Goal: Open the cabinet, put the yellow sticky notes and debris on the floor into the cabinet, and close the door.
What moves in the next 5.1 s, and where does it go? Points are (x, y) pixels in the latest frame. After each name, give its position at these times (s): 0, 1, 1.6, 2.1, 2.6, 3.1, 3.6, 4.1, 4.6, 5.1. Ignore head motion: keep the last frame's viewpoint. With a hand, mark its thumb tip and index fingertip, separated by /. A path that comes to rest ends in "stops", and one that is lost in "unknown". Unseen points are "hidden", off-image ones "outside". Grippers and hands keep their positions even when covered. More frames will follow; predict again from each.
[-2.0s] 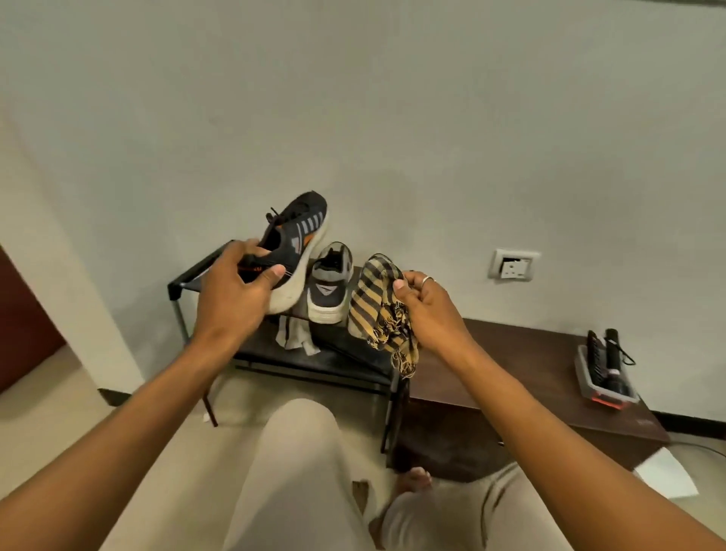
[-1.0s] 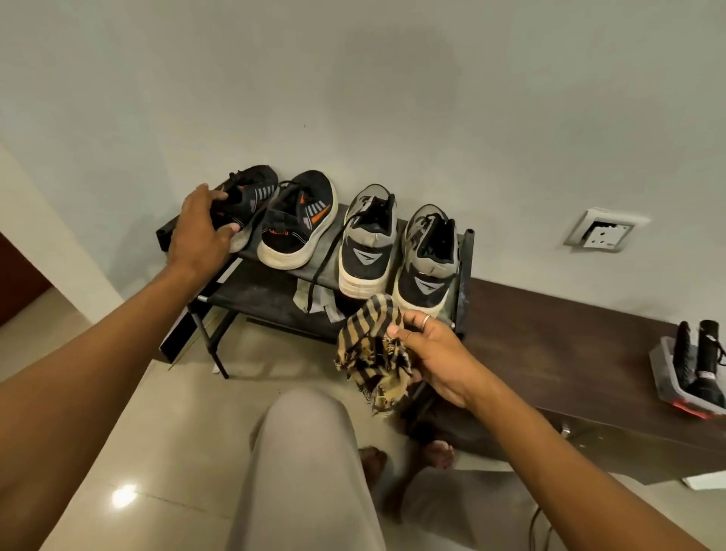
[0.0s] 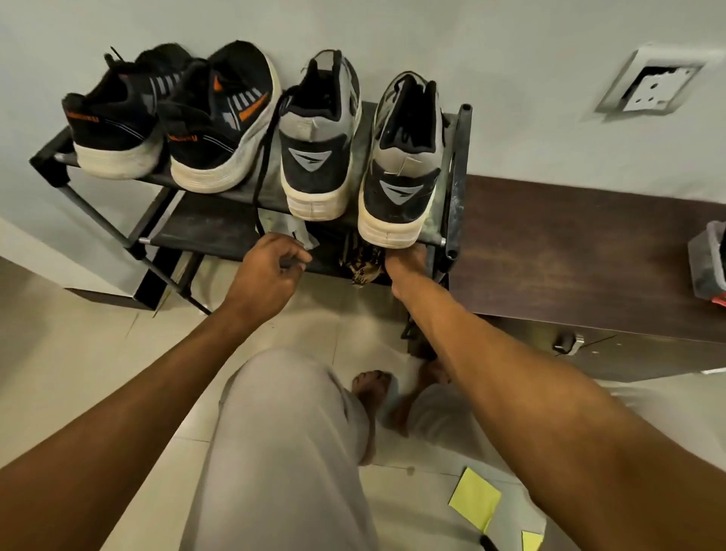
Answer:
dark brown cabinet door: (516, 337) (516, 337) (476, 337) (481, 344) (458, 393) (412, 368) stops
yellow sticky note: (475, 499) (475, 499) (475, 499) (475, 499) (475, 499) (475, 499) (482, 501) (488, 503) (495, 463) (515, 390)
yellow sticky note: hidden hidden (571, 423) (571, 423) (571, 423) (571, 423) (571, 423) (552, 419) (543, 413) (542, 383)
left hand: (296, 266)/(305, 262) (563, 333)/(584, 343) (597, 364)/(572, 352) (610, 342)/(601, 384) (544, 455)/(530, 475) (508, 448)/(520, 386) (489, 505)/(497, 481) (469, 499)/(478, 487) (487, 471)/(480, 467) (507, 387)/(514, 379)
right hand: (389, 236)/(391, 237) (588, 316)/(575, 301) (640, 321)/(634, 311) (625, 329)/(617, 330) (604, 339)/(595, 343) (595, 360)/(585, 364) (556, 406)/(549, 400) (553, 420)/(543, 386) (549, 408)/(543, 391) (558, 384)/(553, 375)

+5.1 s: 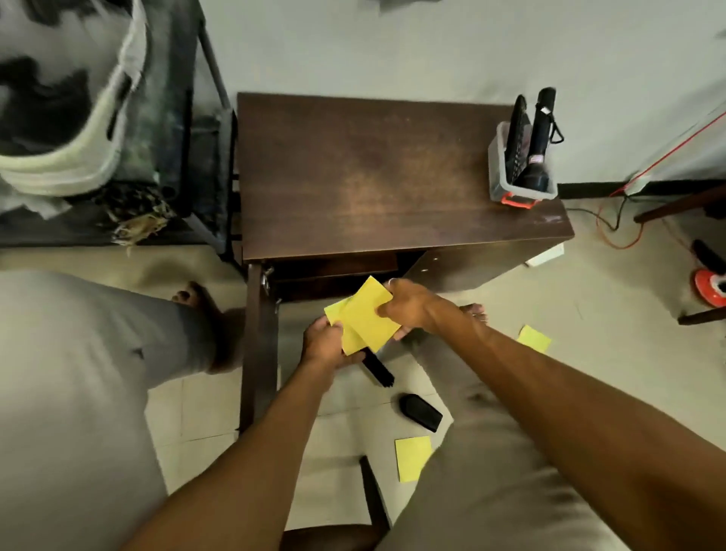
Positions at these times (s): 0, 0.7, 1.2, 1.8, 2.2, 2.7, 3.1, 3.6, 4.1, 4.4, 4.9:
yellow sticky note: (344, 326) (331, 310) (327, 296) (308, 275) (305, 268) stops
yellow sticky note: (371, 312) (338, 304) (329, 293) (308, 274) (304, 268) stops
yellow sticky note: (413, 458) (413, 458) (413, 458) (413, 458) (413, 458) (413, 458) (410, 452) (446, 441) (443, 365) (422, 350) (410, 335)
yellow sticky note: hidden (489, 358) (489, 358) (489, 358) (489, 358) (489, 358) (489, 358) (489, 358) (489, 358) (488, 358) (478, 336)
left hand: (338, 325)/(344, 314) (321, 306)/(323, 307) (323, 310)/(321, 304) (302, 290)/(298, 288) (292, 284)/(302, 282) (385, 337)/(381, 342) (412, 362)/(411, 359) (429, 373)/(428, 365) (437, 358)/(440, 355) (415, 343)/(418, 342) (398, 328)/(404, 330)
right hand: (378, 311)/(378, 302) (358, 304)/(363, 298) (348, 298)/(344, 288) (317, 284)/(325, 276) (403, 309)/(399, 307) (443, 418)/(449, 426) (406, 453)/(437, 445) (454, 434)/(451, 437) (487, 355)/(476, 371) (479, 353)/(504, 365) (475, 340)/(473, 335)

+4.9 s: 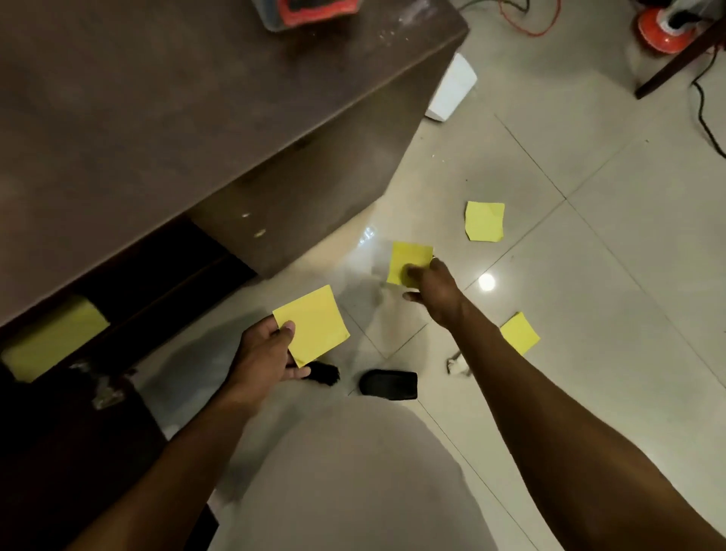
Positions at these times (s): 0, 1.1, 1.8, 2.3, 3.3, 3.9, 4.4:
yellow sticky note: (312, 325) (164, 308) (149, 286) stops
yellow sticky note: (410, 264) (158, 305) (146, 284) (148, 279) stops
yellow sticky note: (520, 334) (520, 334) (520, 334) (520, 334) (498, 320) (367, 292) (358, 297)
left hand: (291, 323)/(301, 322) (162, 341)/(161, 344) (136, 297)/(161, 311) (193, 305)/(241, 332) (359, 319)/(359, 325) (365, 294)/(364, 299) (356, 299)/(356, 301)
right hand: (408, 270)/(403, 265) (205, 306)/(208, 303) (182, 278)/(194, 282) (355, 299)/(372, 313) (495, 319)/(504, 322) (441, 230)/(437, 240) (470, 231)/(487, 226)

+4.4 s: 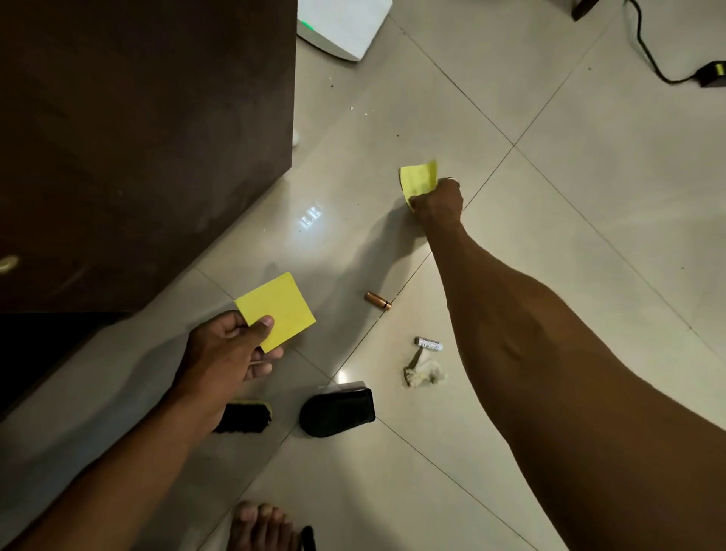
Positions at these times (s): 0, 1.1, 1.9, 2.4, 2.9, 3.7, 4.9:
yellow sticky note: (276, 311) (72, 449) outside outside outside outside outside
creased yellow sticky note: (419, 182) (107, 410) outside outside outside outside outside
black bristle shoe brush: (242, 417) (242, 417) (242, 417) hidden hidden (235, 415) (114, 439)
black rounded shoe polish case: (337, 411) hidden hidden hidden hidden (322, 424) (148, 395)
left hand: (269, 317)/(270, 320) (70, 488)/(93, 453) outside outside outside (180, 450)/(208, 385) (124, 459)/(110, 473)
right hand: (413, 200)/(432, 191) (105, 438)/(128, 387) outside outside outside (305, 427)/(314, 381) (133, 440)/(164, 374)

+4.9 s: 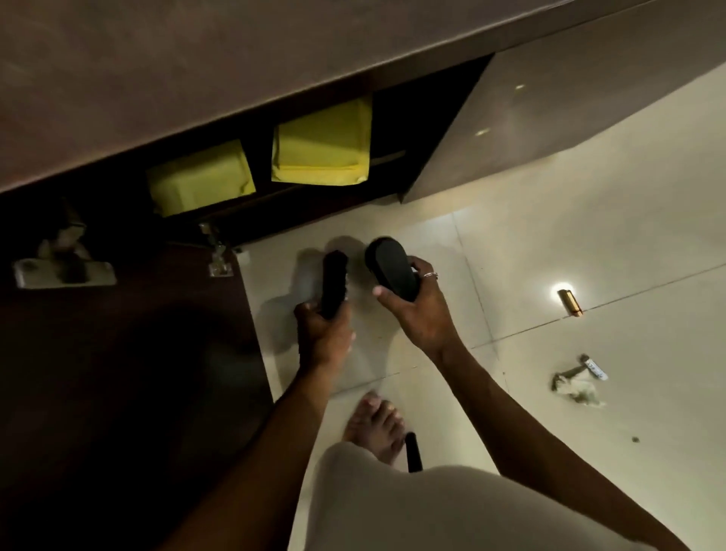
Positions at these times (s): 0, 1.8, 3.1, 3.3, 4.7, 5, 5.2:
black bristle shoe brush: (332, 284) (245, 243) stops
copper battery: (569, 302) (569, 302) (567, 296) hidden (500, 265) (444, 256) (391, 253)
white battery: (594, 367) (594, 367) (571, 307) (564, 295) (487, 258) (424, 248) (371, 246)
left hand: (347, 301)/(328, 304) (246, 322)/(268, 286) (479, 314)/(483, 299) (475, 312)/(481, 297) (444, 283)/(451, 276) (423, 257)/(430, 260) (377, 258)/(383, 253)
right hand: (372, 291)/(400, 260) (333, 241)/(344, 229) (578, 312)/(577, 310) (568, 299)/(568, 302) (485, 256)/(491, 278) (425, 259)/(433, 277) (387, 254)/(378, 257)

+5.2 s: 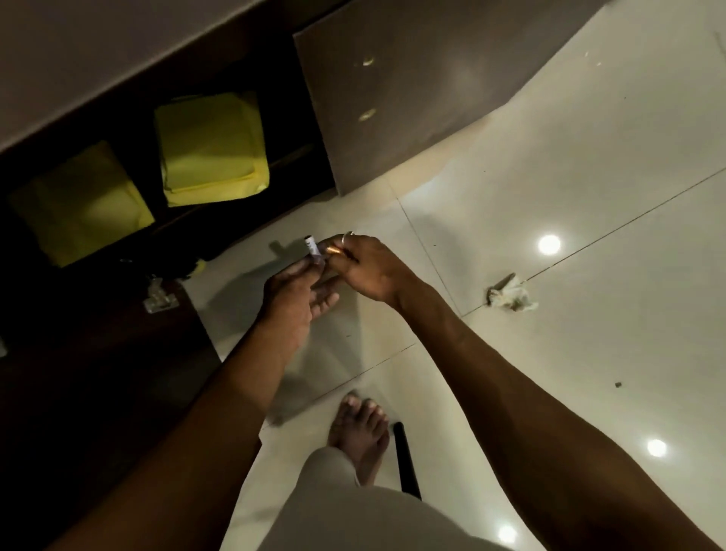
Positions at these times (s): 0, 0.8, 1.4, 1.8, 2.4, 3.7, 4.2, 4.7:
copper battery: (335, 251) (269, 203) stops
white battery: (313, 248) (239, 222) (241, 214) stops
crumpled white paper scrap: (510, 294) (510, 294) (510, 294) (500, 274) (459, 279) (299, 181) (287, 184) (287, 184)
left hand: (322, 259)/(328, 253) (254, 233)/(263, 241) (275, 232)/(277, 234) (360, 258)/(361, 257) (404, 280)/(404, 272) (292, 261)/(291, 246) (286, 250)/(279, 238) (195, 287)/(187, 272)
right hand: (330, 253)/(324, 257) (272, 202)/(280, 208) (290, 224)/(297, 224) (485, 276)/(504, 269) (462, 279)/(464, 272) (305, 201)/(302, 199) (314, 213)/(312, 206) (314, 214)/(318, 192)

